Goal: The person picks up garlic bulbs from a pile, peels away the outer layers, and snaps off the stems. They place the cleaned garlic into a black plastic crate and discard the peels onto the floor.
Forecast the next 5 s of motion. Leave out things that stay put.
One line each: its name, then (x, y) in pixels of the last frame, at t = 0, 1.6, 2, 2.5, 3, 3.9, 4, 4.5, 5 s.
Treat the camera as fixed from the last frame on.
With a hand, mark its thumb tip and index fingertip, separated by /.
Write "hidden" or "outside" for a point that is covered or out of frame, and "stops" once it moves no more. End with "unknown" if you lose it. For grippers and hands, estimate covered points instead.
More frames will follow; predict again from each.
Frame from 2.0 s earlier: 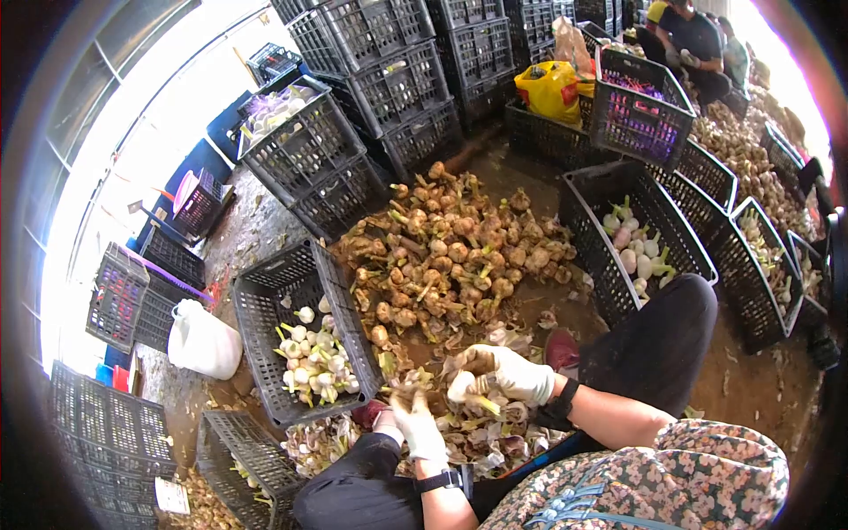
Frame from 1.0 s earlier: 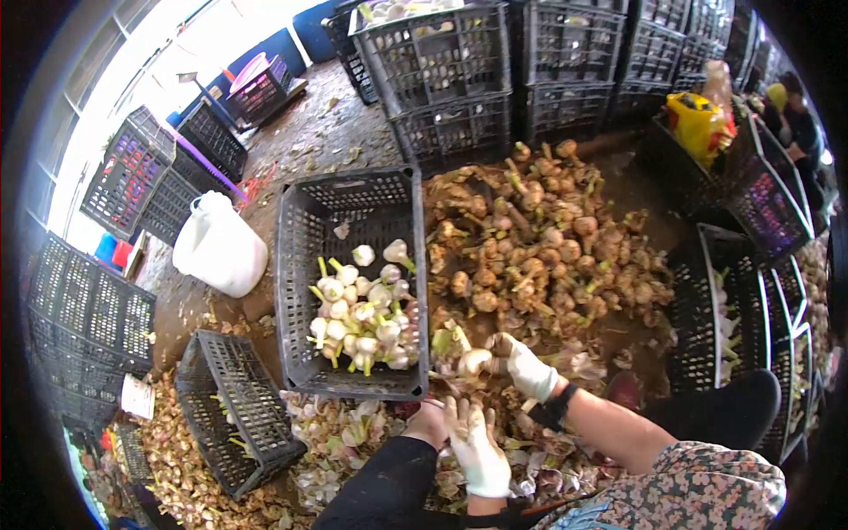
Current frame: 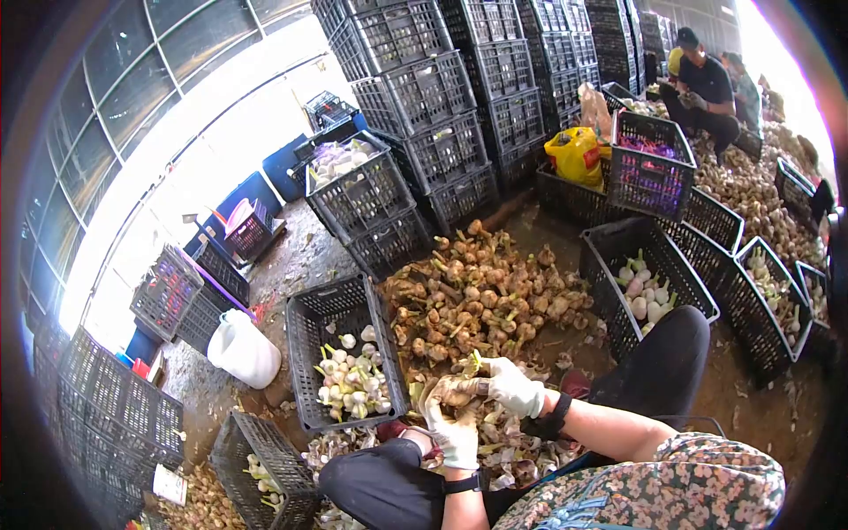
garlic bulb: (456, 391) (478, 408) (476, 407) (454, 398) (460, 403) (448, 413) (449, 411) (628, 284) hidden
garlic bulb: hidden hidden hidden hidden hidden hidden hidden (525, 323) (486, 356)
left hand: (473, 401)/(442, 384) (468, 412)/(464, 385) (494, 416)/(459, 380) (464, 400)/(440, 384) (437, 404)/(445, 383) (431, 391)/(442, 380) (428, 388)/(439, 376) (452, 377)/(449, 371) (496, 368)/(467, 352)
right hand: (461, 387)/(456, 379) (521, 337)/(515, 334) (491, 408)/(478, 395) (483, 397)/(480, 386) (492, 379)/(488, 377) (513, 353)/(512, 348) (507, 372)/(502, 361) (530, 327)/(527, 316) (502, 348)/(496, 339)

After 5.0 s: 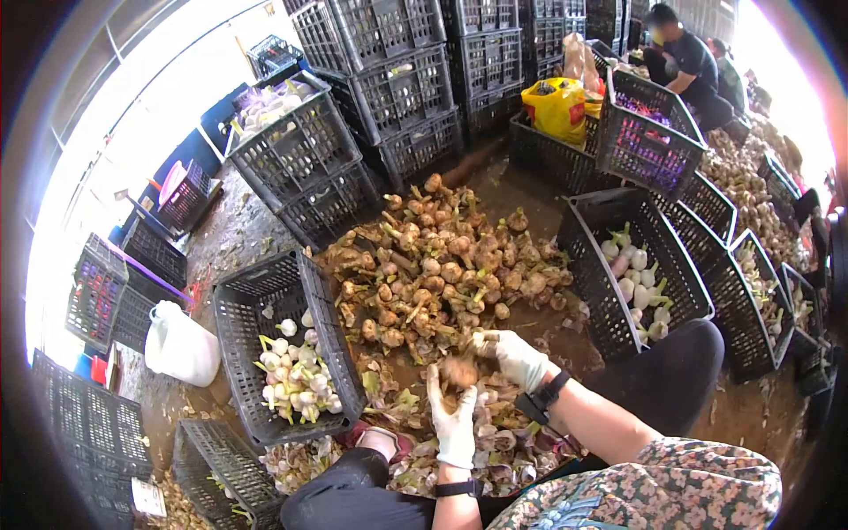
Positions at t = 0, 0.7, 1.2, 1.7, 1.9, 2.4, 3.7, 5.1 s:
garlic bulb: (458, 372) (455, 426) (457, 434) (451, 470) (440, 461) (421, 439) (426, 407) hidden
left hand: (472, 389)/(434, 365) (459, 441)/(425, 412) (472, 442)/(433, 410) (453, 471)/(426, 433) (467, 452)/(428, 424) (442, 440)/(408, 417) (408, 410)/(406, 386) (478, 420)/(437, 396)
right hand: (477, 354)/(467, 340) (502, 419)/(484, 414) (498, 435)/(480, 426) (521, 357)/(515, 339) (482, 449)/(458, 423) (455, 438)/(456, 422) (486, 372)/(475, 364) (467, 418)/(460, 408)

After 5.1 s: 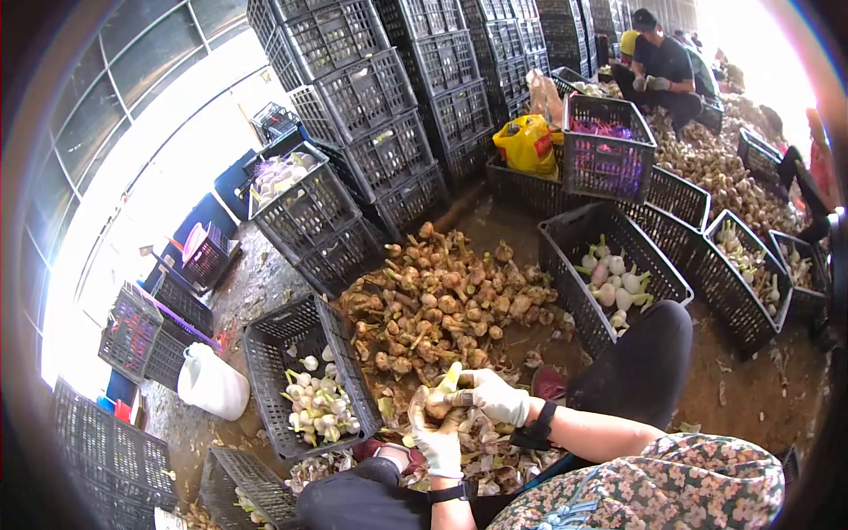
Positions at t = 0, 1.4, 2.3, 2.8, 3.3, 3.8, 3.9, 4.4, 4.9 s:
garlic bulb: (439, 401) (438, 414) (435, 404) (421, 419) (601, 269) hidden hidden hidden hidden
garlic bulb: hidden hidden hidden hidden hidden (522, 308) (519, 308) (425, 389) (429, 406)
left hand: (463, 408)/(425, 388) (472, 421)/(436, 391) (450, 412)/(419, 396) (399, 410)/(409, 389) (436, 382)/(426, 379) (453, 391)/(437, 385) (452, 396)/(436, 391) (443, 393)/(408, 379) (450, 412)/(411, 396)
right hand: (446, 398)/(442, 393) (500, 368)/(493, 362) (469, 402)/(446, 358) (486, 389)/(480, 363) (518, 301)/(522, 290) (525, 318)/(527, 307) (525, 313)/(523, 301) (444, 369)/(438, 367) (436, 399)/(432, 400)

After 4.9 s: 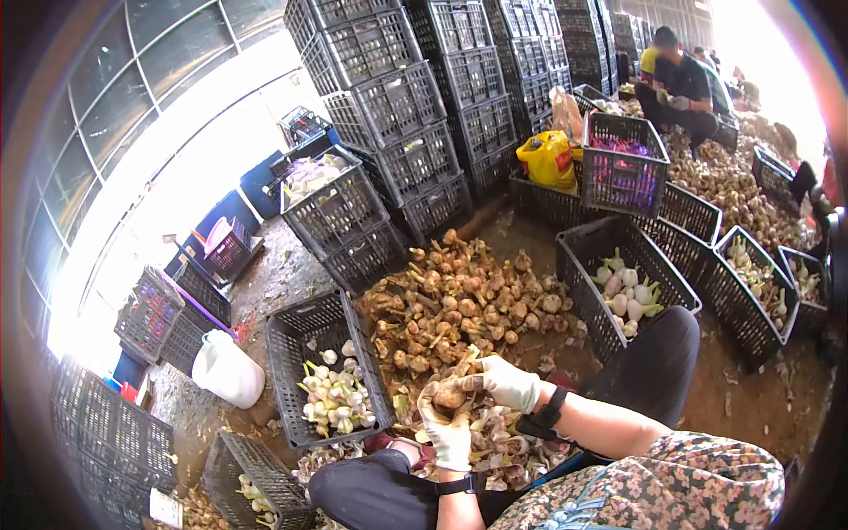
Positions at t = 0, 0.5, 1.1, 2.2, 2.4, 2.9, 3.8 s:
garlic bulb: (449, 392) (453, 390) (454, 394) (455, 412) (455, 411) (442, 405) (460, 397)
left hand: (468, 400)/(433, 383) (464, 398)/(433, 380) (482, 400)/(435, 390) (461, 425)/(438, 389) (471, 417)/(433, 385) (460, 407)/(435, 397) (455, 403)/(450, 398)
right hand: (458, 382)/(453, 385) (488, 388)/(466, 380) (471, 387)/(468, 383) (505, 346)/(497, 338) (474, 395)/(465, 373) (471, 392)/(465, 383) (487, 386)/(488, 376)

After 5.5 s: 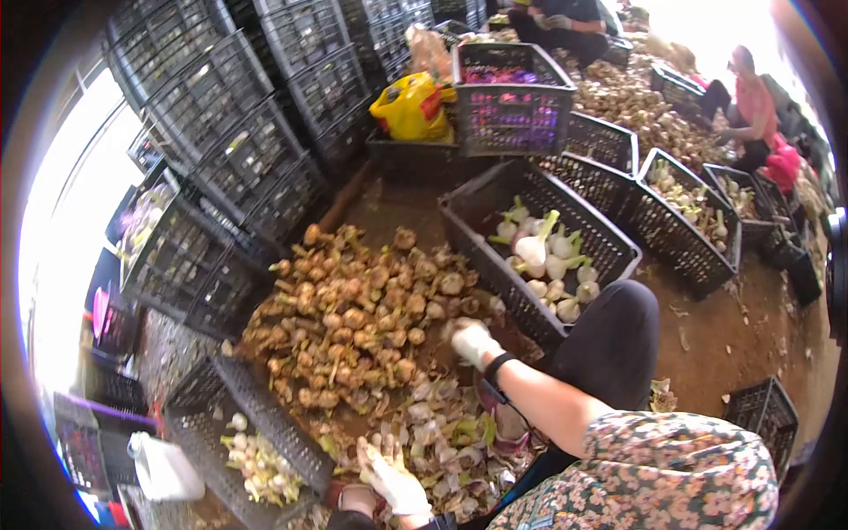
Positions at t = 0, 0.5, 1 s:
garlic bulb: (453, 330) (391, 430) (399, 462)
left hand: (365, 450)/(360, 438) (373, 447)/(381, 433) (414, 460)/(381, 443)
right hand: (455, 329)/(449, 326) (400, 434)/(382, 414) (405, 462)/(392, 449)

